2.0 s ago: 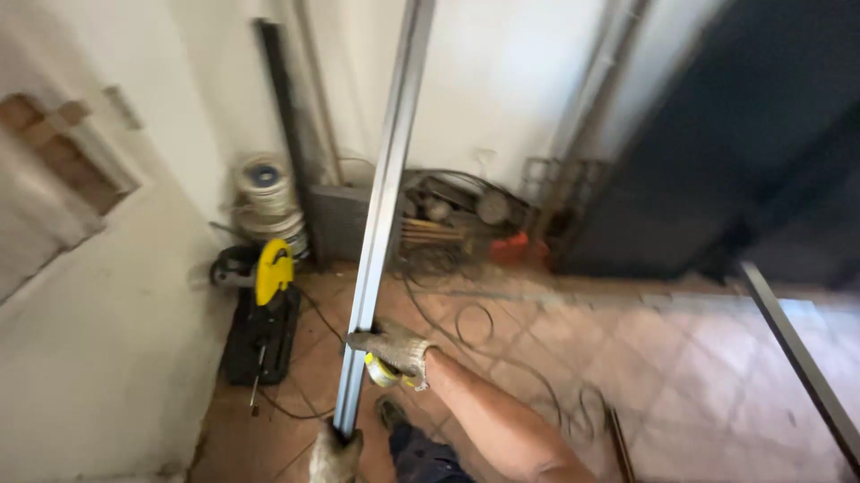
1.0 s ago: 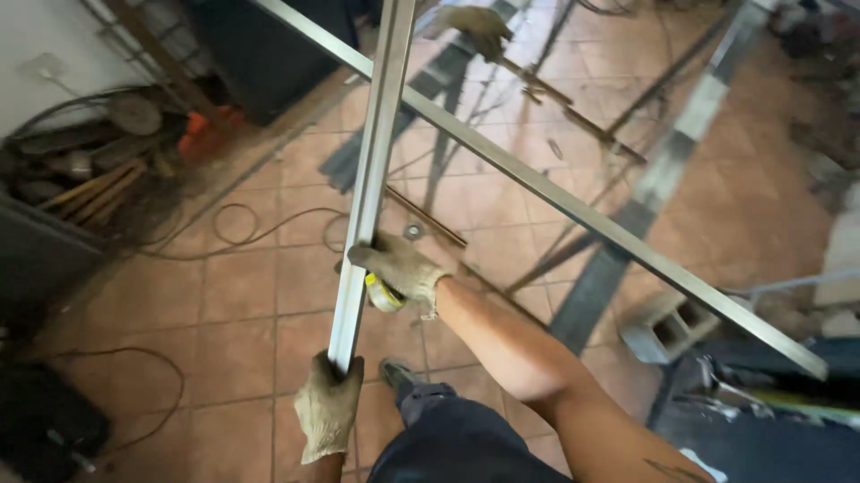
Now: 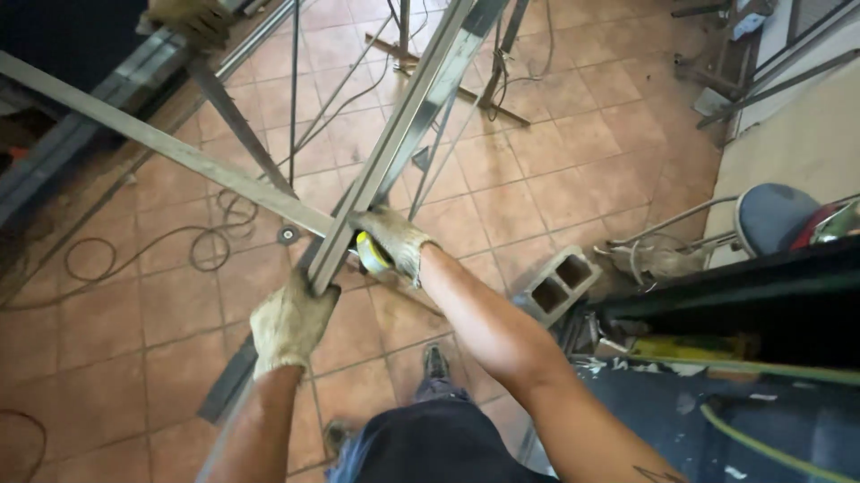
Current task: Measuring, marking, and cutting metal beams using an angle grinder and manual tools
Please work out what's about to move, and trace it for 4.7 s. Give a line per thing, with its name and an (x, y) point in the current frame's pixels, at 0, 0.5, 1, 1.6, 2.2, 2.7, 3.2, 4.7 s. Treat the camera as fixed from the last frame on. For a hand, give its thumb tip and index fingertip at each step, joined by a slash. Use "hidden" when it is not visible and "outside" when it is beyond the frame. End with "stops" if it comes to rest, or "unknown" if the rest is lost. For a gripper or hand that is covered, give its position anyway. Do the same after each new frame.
long grooved metal beam: (370, 181) (399, 162) (399, 136) (436, 51) stops
yellow tape measure: (374, 255) (481, 260) (634, 263) (641, 135) outside outside outside outside
left hand: (336, 285)/(309, 280) (401, 190)/(380, 191) (396, 155)/(377, 150) (559, 114)/(537, 121) outside outside outside outside
right hand: (333, 221)/(343, 222) (457, 223)/(441, 210) (615, 222)/(596, 218) (631, 106)/(627, 89) outside outside outside outside

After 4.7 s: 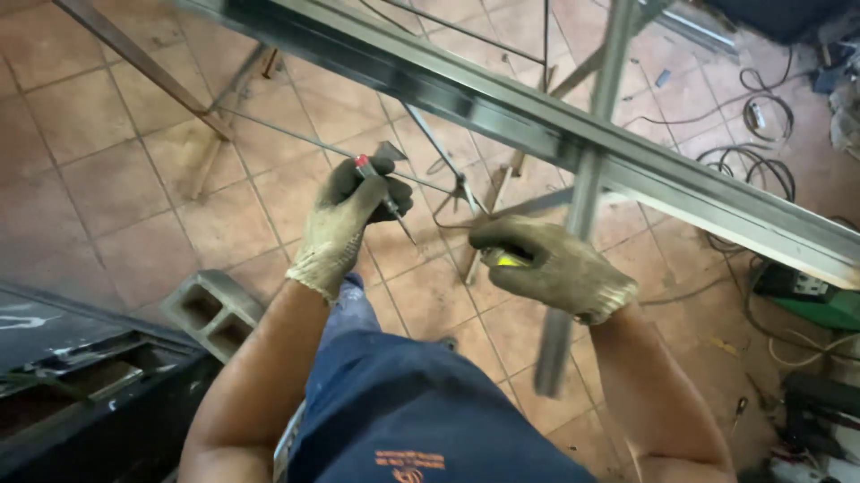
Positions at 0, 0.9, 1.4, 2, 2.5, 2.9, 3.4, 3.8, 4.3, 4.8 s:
yellow tape measure: (507, 259) (354, 193) (333, 215) (321, 227) (327, 217) (329, 238) (292, 280) (403, 416) outside (775, 457)
triangular metal square: (390, 152) (390, 152) (390, 152) (390, 152) (339, 226) (337, 245) (270, 248) (360, 359) (563, 378) (668, 350)
red-capped marking pen: (383, 196) (270, 128) (265, 216) (321, 199) (327, 193) (328, 213) (346, 262) (383, 366) outside (836, 437)
left hand: (385, 181)/(388, 165) (285, 132)/(294, 119) (273, 213)/(268, 208) (302, 249)/(290, 247) (324, 222)/(321, 226) (324, 239)/(323, 243) (259, 273)/(244, 240) (330, 397)/(336, 396) (576, 435)/(562, 410) (693, 414)/(667, 373)
right hand: (485, 270)/(470, 231) (348, 194)/(341, 179) (278, 228)/(283, 224) (311, 205)/(312, 211) (321, 201)/(320, 206) (317, 218)/(325, 220) (267, 265)/(275, 269) (387, 422)/(391, 395) outside (804, 430)/(781, 410)

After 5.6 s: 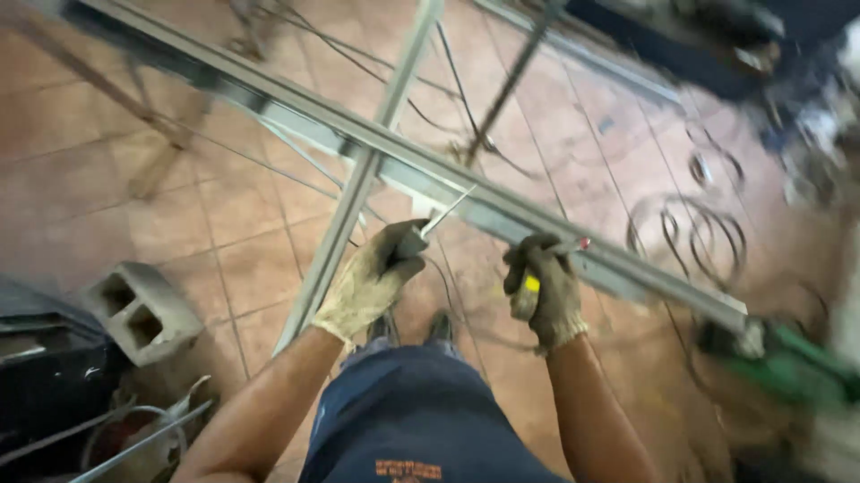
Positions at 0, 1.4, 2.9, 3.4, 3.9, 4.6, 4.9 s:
yellow tape measure: (527, 294) (319, 287) (253, 178) (316, 157) (338, 159) (157, 56) (30, 2)
triangular metal square: (433, 225) (271, 69) stops
red-capped marking pen: (562, 250) (372, 262) (338, 202) (448, 223) (521, 259) (398, 219) (266, 156)
left hand: (427, 261)/(421, 225) (289, 184)/(274, 124) (295, 179)/(306, 191) (357, 162)/(364, 169) (379, 158)/(371, 174) (209, 38)/(224, 55) outside/(80, 4)
right hand: (529, 245)/(524, 254) (350, 233)/(335, 242) (319, 145)/(311, 166) (442, 183)/(430, 193) (522, 223)/(508, 228) (378, 184)/(384, 172) (263, 142)/(276, 128)

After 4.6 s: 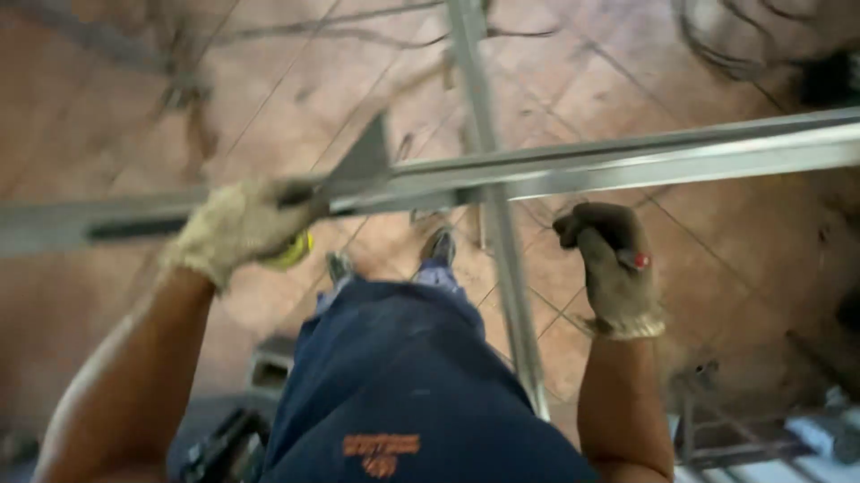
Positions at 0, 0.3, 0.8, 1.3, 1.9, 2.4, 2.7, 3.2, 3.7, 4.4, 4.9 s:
yellow tape measure: (289, 250) (127, 263) outside outside outside outside outside outside outside outside outside
triangular metal square: (363, 164) (363, 164) (383, 158) (293, 162) (98, 183) outside outside outside outside outside outside
red-capped marking pen: (632, 258) (426, 258) (411, 199) (316, 209) (107, 227) outside outside outside outside outside outside
left hand: (328, 200)/(323, 189) (138, 214)/(145, 226) outside outside outside outside outside outside outside outside outside
right hand: (572, 226)/(569, 208) (408, 243)/(411, 223) (396, 180)/(394, 208) (292, 190)/(296, 211) (90, 219)/(101, 230) outside outside outside outside outside outside

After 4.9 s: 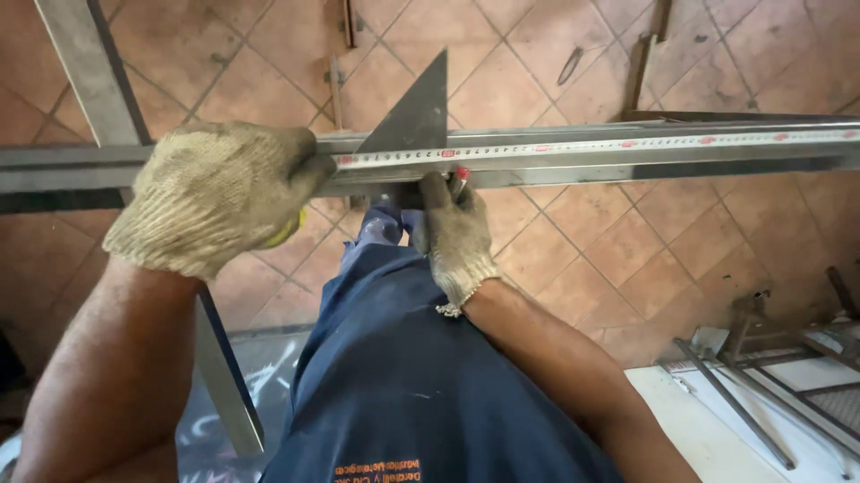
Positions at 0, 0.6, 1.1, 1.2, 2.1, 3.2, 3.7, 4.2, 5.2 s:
yellow tape measure: (284, 228) (407, 281) hidden hidden hidden hidden (367, 158) (367, 158) (345, 148)
triangular metal square: (414, 123) (415, 115) (416, 116) (415, 119) (448, 109) (420, 126) (398, 149) (398, 149) hidden
red-capped marking pen: (458, 184) (458, 169) (464, 173) (462, 170) (477, 168) (486, 200) (492, 266) (491, 290) (459, 218)
left hand: (315, 165)/(288, 170) (482, 253)/(447, 225) (433, 256)/(403, 253) (413, 261)/(378, 255) (270, 131)/(224, 118) (406, 216)/(388, 167) (430, 266)/(437, 247) (398, 240)/(390, 212) (347, 153)/(338, 141)
right hand: (430, 177)/(427, 208) (418, 191)/(428, 170) (423, 160)/(427, 166) (419, 159)/(420, 171) (451, 147)/(441, 181) (454, 188)/(437, 195) (480, 265)/(476, 245) (496, 292)/(492, 275) (471, 230)/(463, 212)

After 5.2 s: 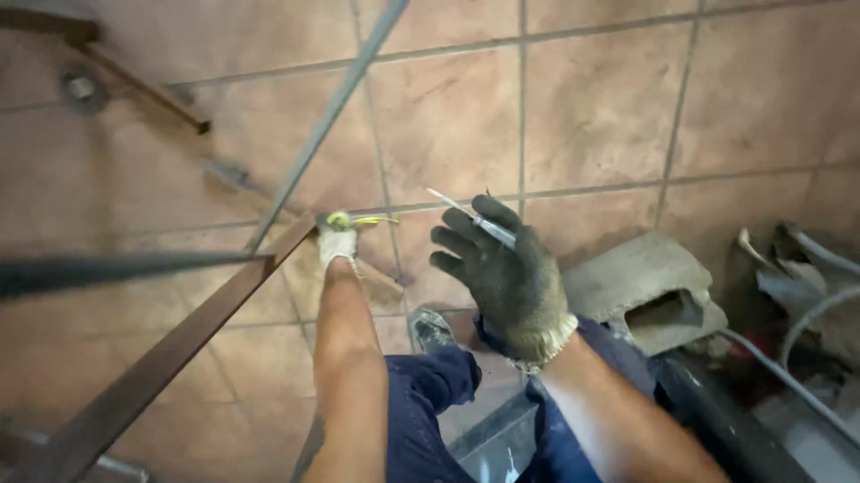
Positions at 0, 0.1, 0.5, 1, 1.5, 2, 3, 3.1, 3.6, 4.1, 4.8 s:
yellow tape measure: (337, 220) (347, 218) (448, 158) hidden hidden hidden hidden hidden hidden hidden hidden
red-capped marking pen: (481, 223) (495, 226) (563, 196) hidden hidden hidden hidden hidden hidden hidden hidden
left hand: (346, 222)/(329, 218) (347, 220)/(339, 219) (468, 166)/(454, 158) unknown
right hand: (527, 229)/(482, 202) (548, 228)/(493, 200) (536, 224)/(534, 201) outside unknown

